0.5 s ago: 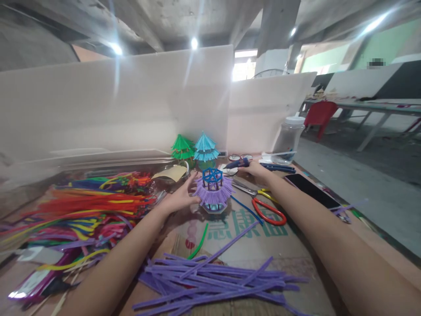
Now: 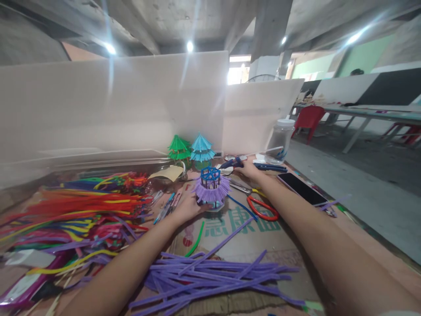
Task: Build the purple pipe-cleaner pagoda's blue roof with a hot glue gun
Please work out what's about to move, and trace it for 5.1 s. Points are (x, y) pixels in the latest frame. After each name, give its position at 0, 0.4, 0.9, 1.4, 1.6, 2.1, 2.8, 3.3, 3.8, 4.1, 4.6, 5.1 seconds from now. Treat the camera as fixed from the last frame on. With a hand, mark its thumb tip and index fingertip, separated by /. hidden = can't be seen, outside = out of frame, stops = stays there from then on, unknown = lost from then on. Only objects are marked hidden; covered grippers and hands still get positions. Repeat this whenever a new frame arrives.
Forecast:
blue pipe cleaner: (241, 205) (241, 205) (241, 205) (241, 205) (241, 205) (252, 224) (277, 269) (280, 219) (225, 169) (219, 153) (215, 166) (214, 169)
left hand: (213, 206)/(213, 194) (214, 208)/(212, 190) (213, 208)/(212, 189) (212, 202)/(209, 186) (211, 203)/(210, 186) (213, 207)/(211, 189) (216, 203)/(221, 205) (262, 218)/(264, 220) (235, 177)/(235, 184) (195, 157)/(194, 158) (205, 184)/(208, 174) (211, 186)/(213, 177)

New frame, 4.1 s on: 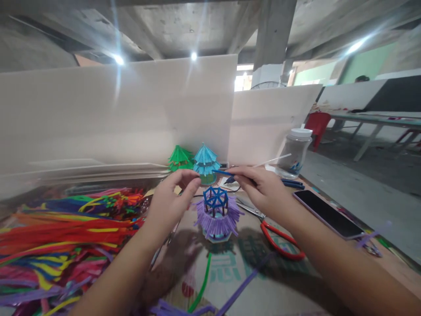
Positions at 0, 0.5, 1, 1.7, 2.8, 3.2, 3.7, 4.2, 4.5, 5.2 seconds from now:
blue pipe cleaner: (229, 174) (223, 187) (221, 192) (226, 198) (229, 202) (231, 204) (237, 201) (233, 199) stops
left hand: (199, 180)/(198, 179) (211, 209)/(213, 195) (218, 213)/(220, 201) (218, 215)/(221, 200) (219, 215)/(222, 201) (219, 215)/(222, 201) (213, 211)/(216, 197) (213, 212)/(212, 186) (214, 210)/(215, 194) (213, 209)/(214, 193)
right hand: (235, 177)/(224, 174) (231, 189)/(224, 189) (234, 196)/(219, 192) (237, 199)/(223, 199) (236, 202)/(233, 205) (236, 205)/(235, 208) (237, 206)/(236, 198) (238, 200)/(231, 201) (239, 197)/(232, 201) (240, 196)/(236, 203)

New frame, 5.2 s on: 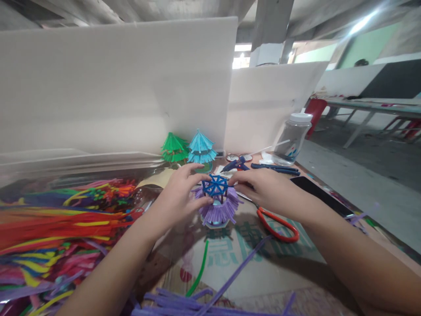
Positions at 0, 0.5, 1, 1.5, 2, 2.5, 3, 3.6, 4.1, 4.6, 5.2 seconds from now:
purple pipe-cleaner pagoda with blue frame: (217, 201) (216, 202) (217, 203) (213, 205) (214, 208) (218, 207) (218, 207) (219, 207) (218, 206) (222, 196) (226, 196)
blue pipe cleaner: (232, 186) (232, 188) (244, 194) (224, 218) (227, 224) (231, 194) (230, 195) (248, 208) (229, 196) (235, 198) (259, 218)
left hand: (210, 198)/(211, 181) (211, 203)/(204, 166) (212, 199)/(208, 169) (201, 198)/(204, 169) (207, 204)/(209, 170) (211, 206)/(210, 175) (210, 203)/(213, 186) (209, 202)/(213, 179) (209, 205)/(208, 171) (220, 205)/(217, 165) (221, 205)/(221, 169)
right hand: (238, 184)/(233, 190) (235, 186)/(232, 187) (248, 177)/(244, 179) (248, 178)/(244, 179) (237, 195)/(225, 198) (236, 195)/(231, 194) (237, 194)/(231, 198) (236, 192)/(231, 193) (229, 196)/(220, 188) (228, 187)/(227, 187) (230, 186)/(230, 190)

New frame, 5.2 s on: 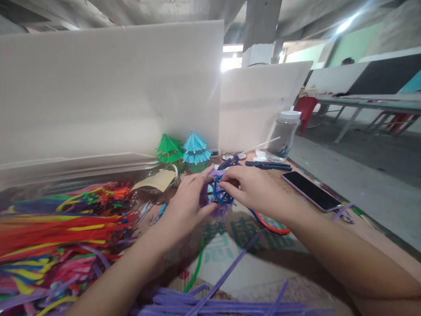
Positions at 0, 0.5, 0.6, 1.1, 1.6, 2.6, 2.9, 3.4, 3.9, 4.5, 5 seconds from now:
purple pipe-cleaner pagoda with blue frame: (219, 193) (220, 195) (221, 195) (220, 194) (218, 202) (216, 213) (219, 211) (219, 211) (220, 212) (223, 212) (221, 216)
blue pipe cleaner: (251, 212) (245, 208) (246, 208) (249, 207) (247, 188) (251, 197) (252, 187) (251, 186) (252, 186) (252, 185) (256, 197)
left hand: (215, 202)/(214, 167) (217, 204)/(216, 171) (218, 205)/(216, 170) (215, 204)/(213, 168) (214, 198)/(198, 170) (214, 215)/(193, 182) (212, 214)/(199, 187) (211, 213)/(202, 196) (198, 211)/(196, 206) (225, 224)/(203, 189) (220, 218)/(200, 186)
right hand: (223, 183)/(223, 187) (224, 182)/(222, 181) (226, 180)/(221, 180) (227, 174)/(221, 175) (247, 178)/(251, 188) (227, 218)/(221, 213) (231, 214)/(224, 210) (232, 215)/(225, 211) unknown

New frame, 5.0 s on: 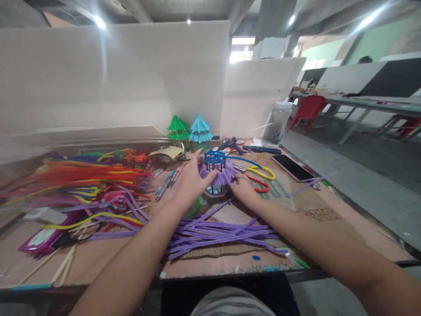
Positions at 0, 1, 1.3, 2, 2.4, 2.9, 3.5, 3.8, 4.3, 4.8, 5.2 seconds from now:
purple pipe-cleaner pagoda with blue frame: (216, 173) (221, 168) (222, 165) stops
blue pipe cleaner: (243, 160) (241, 187) (239, 188) (236, 192) (235, 192) (238, 188) (241, 185) stops
left hand: (215, 171)/(202, 149) (214, 176)/(214, 153) (215, 172)/(217, 167) (215, 172)/(216, 175) (215, 171)/(215, 176) (210, 164)/(213, 168) (195, 158)/(195, 170) (199, 158)/(202, 165) (203, 161)/(202, 165) (222, 177)/(219, 174) (206, 163)/(208, 164)
right hand: (228, 182)/(227, 183) (228, 167)/(229, 176) (225, 169)/(228, 177) (222, 175)/(223, 181) (221, 176)/(223, 183) (225, 172)/(225, 179) (228, 168)/(228, 176) stops

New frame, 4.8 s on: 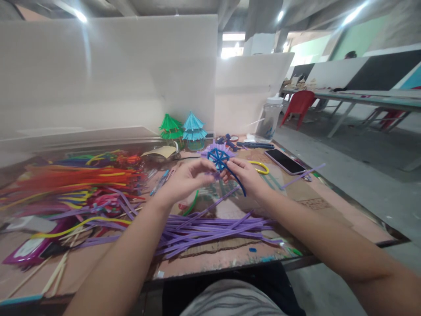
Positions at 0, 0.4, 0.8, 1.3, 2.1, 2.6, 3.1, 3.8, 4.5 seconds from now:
blue pipe cleaner: (238, 179) (237, 179) (234, 184) (232, 185) (234, 183) (235, 182) stops
left hand: (216, 173)/(213, 171) (200, 160)/(202, 161) (207, 166)/(209, 165) (210, 168)/(210, 173) (201, 161)/(205, 161) (202, 160)/(201, 157) (187, 155)/(191, 152) (191, 157)/(196, 150) (206, 163)/(208, 153)
right hand: (224, 162)/(224, 169) (223, 163)/(223, 171) (220, 167)/(219, 172) (216, 170)/(218, 176) (220, 166)/(219, 171) (220, 165)/(221, 171) stops

